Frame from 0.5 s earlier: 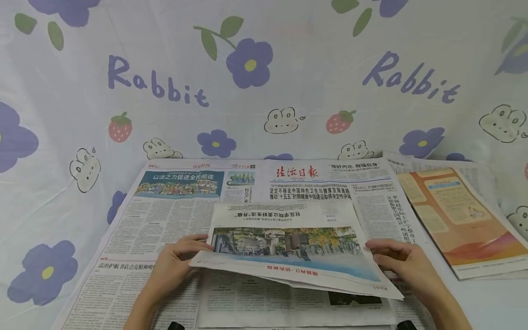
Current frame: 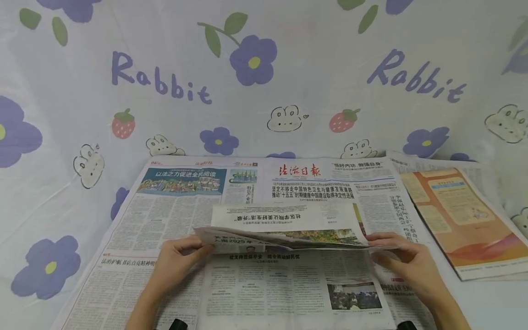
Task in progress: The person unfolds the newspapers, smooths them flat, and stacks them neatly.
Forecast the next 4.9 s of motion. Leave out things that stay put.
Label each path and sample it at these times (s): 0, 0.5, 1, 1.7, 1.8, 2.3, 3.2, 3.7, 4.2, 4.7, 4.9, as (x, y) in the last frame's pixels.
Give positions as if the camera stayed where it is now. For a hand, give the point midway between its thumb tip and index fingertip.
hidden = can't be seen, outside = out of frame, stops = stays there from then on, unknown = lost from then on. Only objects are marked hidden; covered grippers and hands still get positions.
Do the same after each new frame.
newspaper with city skyline and people photos: (290, 257) (292, 256) (292, 251) (285, 231) stops
left hand: (223, 241) (224, 239) (215, 217) (220, 193) (222, 200) (227, 211) stops
right hand: (365, 241) (367, 242) (376, 212) (351, 197) (349, 198) (345, 207) stops

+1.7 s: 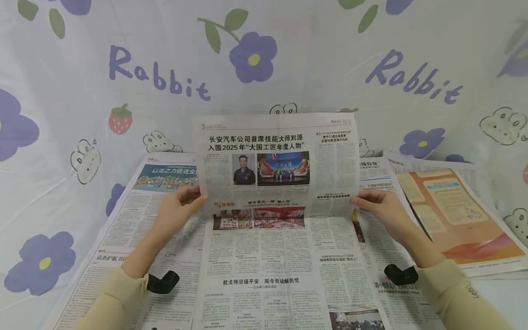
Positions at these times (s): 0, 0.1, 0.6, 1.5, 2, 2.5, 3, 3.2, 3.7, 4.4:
left hand: (217, 191) (220, 198) (224, 208) (223, 207) (223, 206) (223, 207) (223, 207) (224, 207) (237, 208) (342, 242)
right hand: (348, 196) (346, 197) (342, 206) (342, 210) (342, 210) (342, 210) (342, 209) (342, 209) (353, 217) (354, 235)

